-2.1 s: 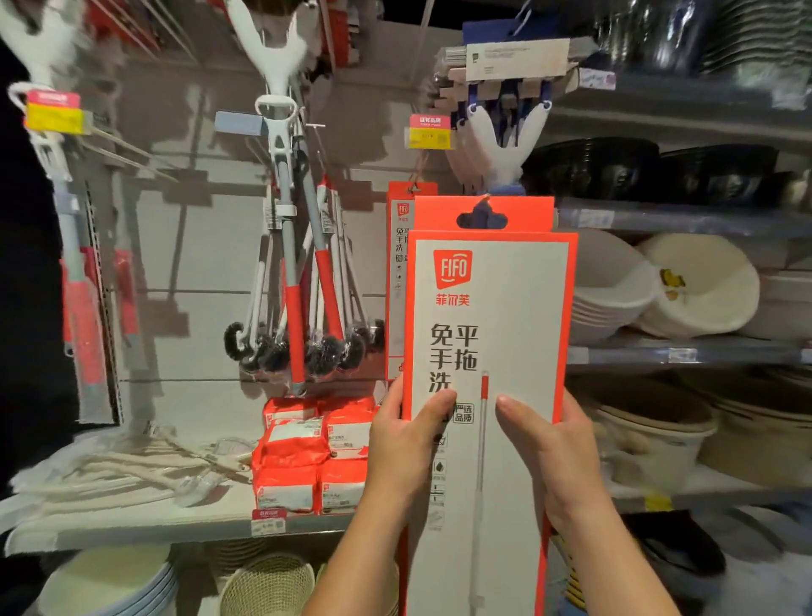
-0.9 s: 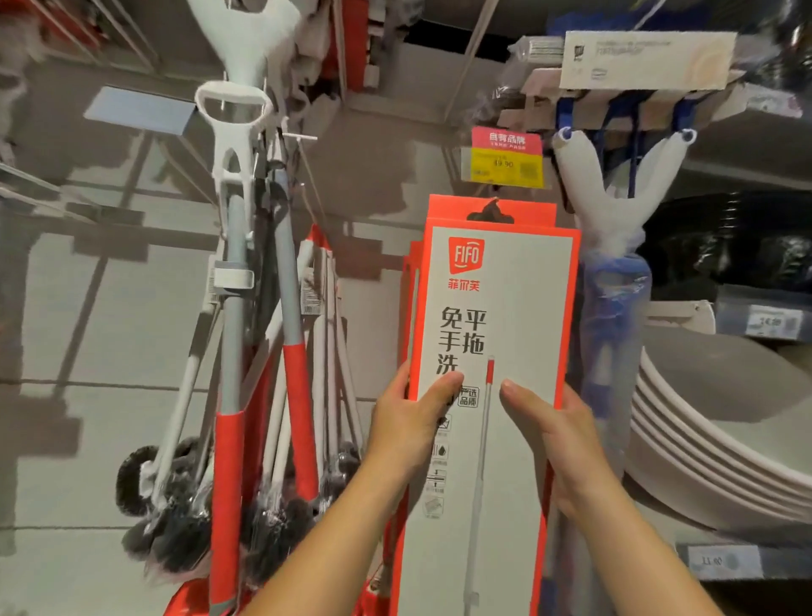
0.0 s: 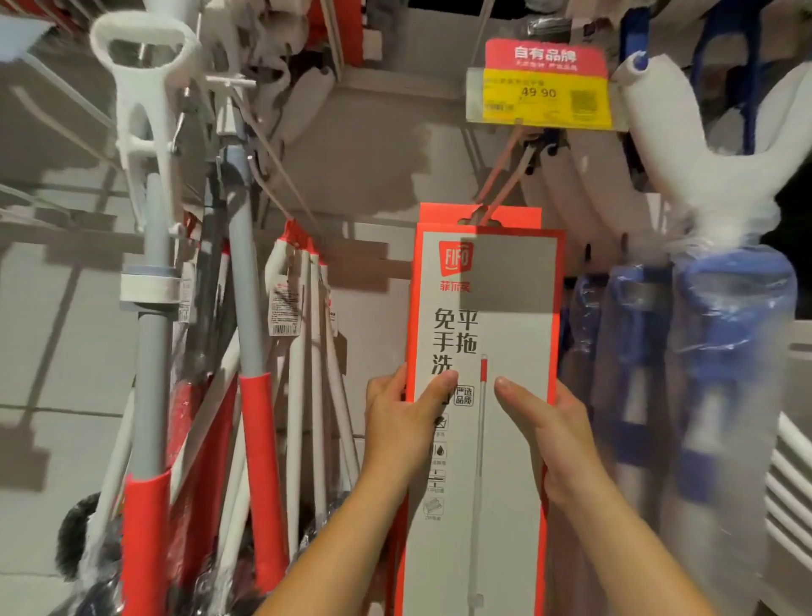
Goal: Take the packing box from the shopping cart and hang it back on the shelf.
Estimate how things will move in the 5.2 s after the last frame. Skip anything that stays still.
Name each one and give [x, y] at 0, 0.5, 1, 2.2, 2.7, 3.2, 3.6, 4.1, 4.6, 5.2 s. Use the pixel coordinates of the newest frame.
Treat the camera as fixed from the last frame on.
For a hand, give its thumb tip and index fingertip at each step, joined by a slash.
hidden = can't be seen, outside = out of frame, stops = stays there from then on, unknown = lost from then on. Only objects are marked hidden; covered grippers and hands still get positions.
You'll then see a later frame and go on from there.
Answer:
red and white FIFO mop box: [480, 438] [460, 445] [445, 496] [510, 485] [501, 453] [488, 441] [479, 429] [469, 427] [457, 435] [457, 435]
left hand: [457, 367]/[456, 364] [438, 387]/[434, 374] [426, 433]/[416, 403] [462, 397]/[422, 329] [458, 363]/[420, 307] [464, 360]/[433, 320] [460, 355]/[432, 323] [443, 375]/[419, 335] [449, 546]/[439, 489] outside
right hand: [495, 385]/[496, 361] [477, 397]/[485, 373] [457, 443]/[476, 408] [541, 432]/[555, 373] [529, 394]/[542, 341] [513, 382]/[525, 344] [500, 374]/[510, 349] [495, 378]/[507, 358] [510, 561]/[542, 515] outside

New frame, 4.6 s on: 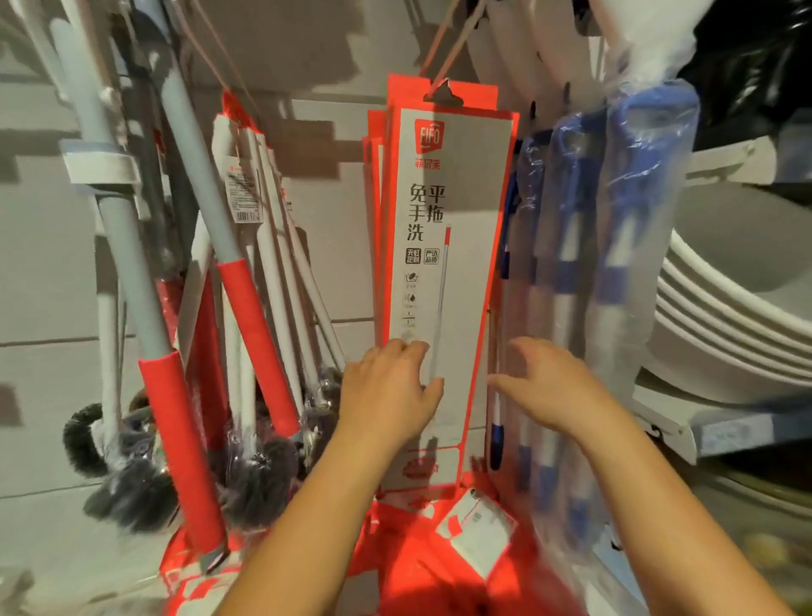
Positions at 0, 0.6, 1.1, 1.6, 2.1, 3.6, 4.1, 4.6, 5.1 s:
left hand: [440, 370]/[425, 336] outside/[584, 547] unknown
right hand: [486, 374]/[507, 343] outside/[739, 573] unknown

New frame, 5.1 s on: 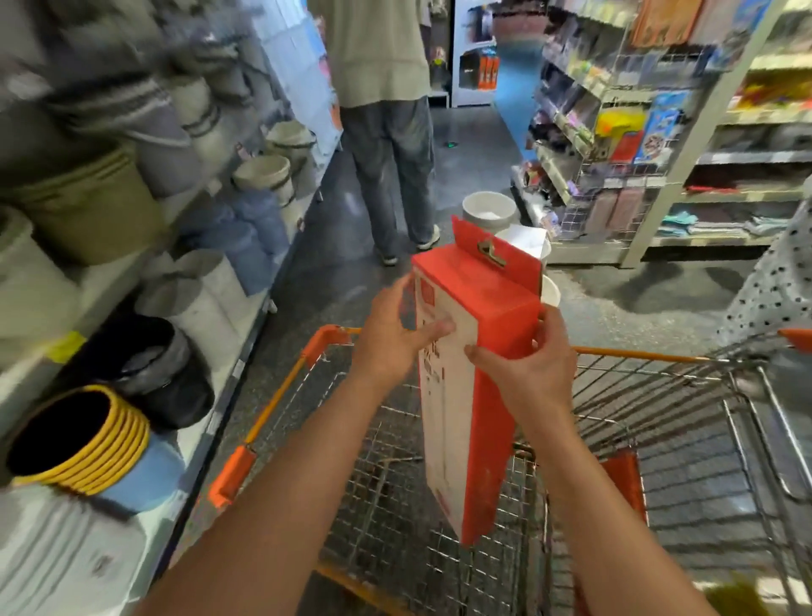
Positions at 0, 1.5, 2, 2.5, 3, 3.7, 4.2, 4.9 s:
red and white FIFO mop box: [467, 394] outside hidden hidden hidden hidden hidden hidden

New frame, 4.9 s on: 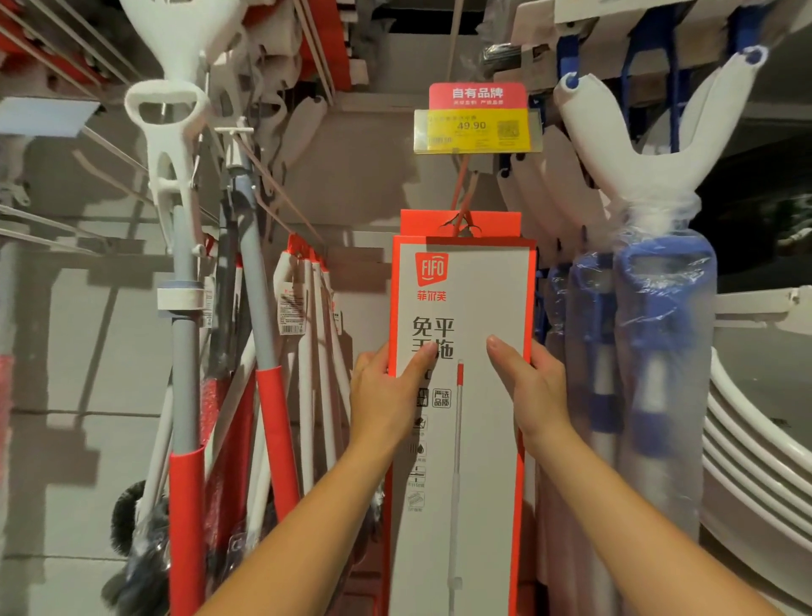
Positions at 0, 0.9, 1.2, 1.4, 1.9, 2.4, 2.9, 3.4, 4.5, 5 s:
red and white FIFO mop box: [458, 429] [449, 444] [456, 439] stops
left hand: [433, 338]/[433, 342] [431, 414]/[425, 388] [394, 487]/[373, 453] [282, 582]/[269, 527] unknown
right hand: [489, 341]/[487, 330] [492, 407]/[493, 376] [456, 482]/[476, 460] [361, 560]/[397, 523] outside unknown

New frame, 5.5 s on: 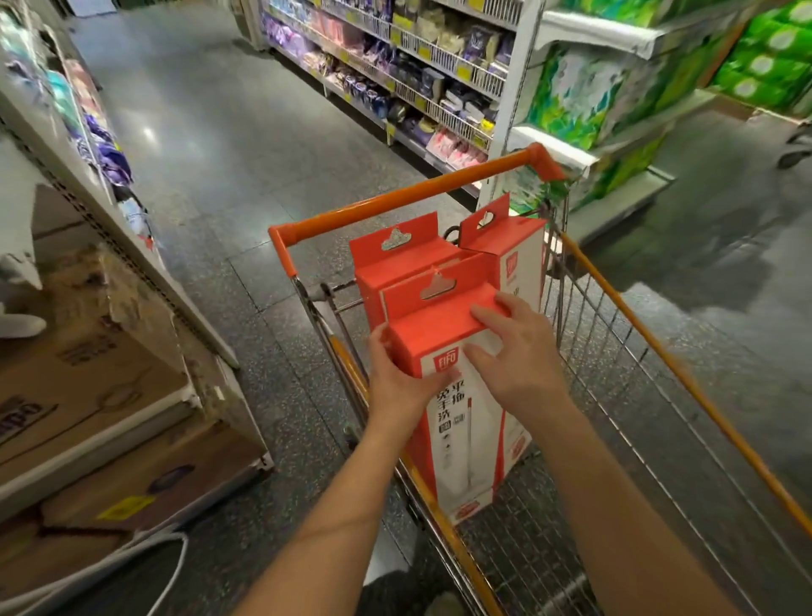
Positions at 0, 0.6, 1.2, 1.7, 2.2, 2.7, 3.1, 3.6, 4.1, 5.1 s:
red and white FIFO mop box: [459, 406] [522, 384] [749, 461] hidden hidden hidden hidden hidden hidden hidden
left hand: [465, 369]/[401, 319] [553, 339]/[504, 255] [805, 422]/[761, 252] unknown
right hand: [465, 339]/[476, 298] [563, 345]/[595, 302] unknown

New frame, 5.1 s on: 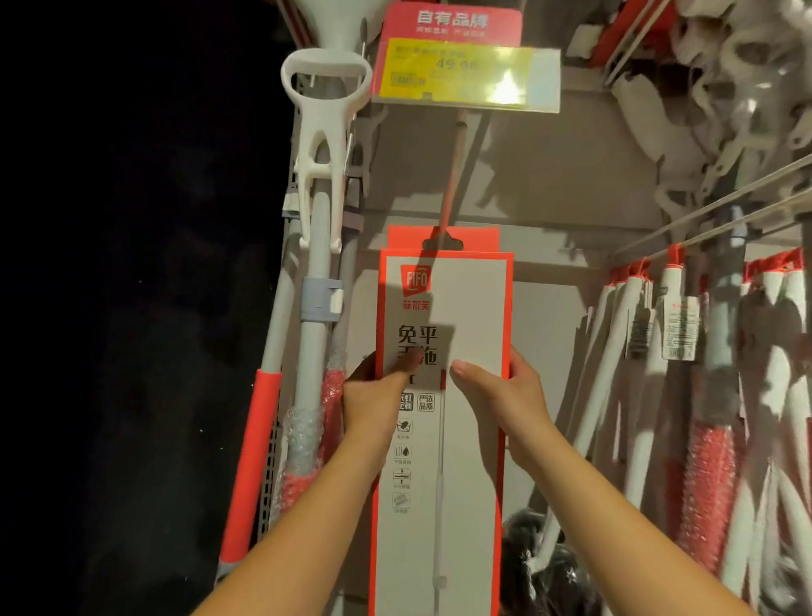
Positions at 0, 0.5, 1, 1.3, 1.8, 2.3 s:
red and white FIFO mop box: [441, 438] [438, 435] [450, 457] stops
left hand: [417, 355]/[411, 354] [417, 355]/[411, 353] [416, 520]/[390, 472] outside unknown
right hand: [453, 364]/[469, 334] [457, 366]/[470, 342] [469, 534]/[475, 483] outside/[427, 608] unknown

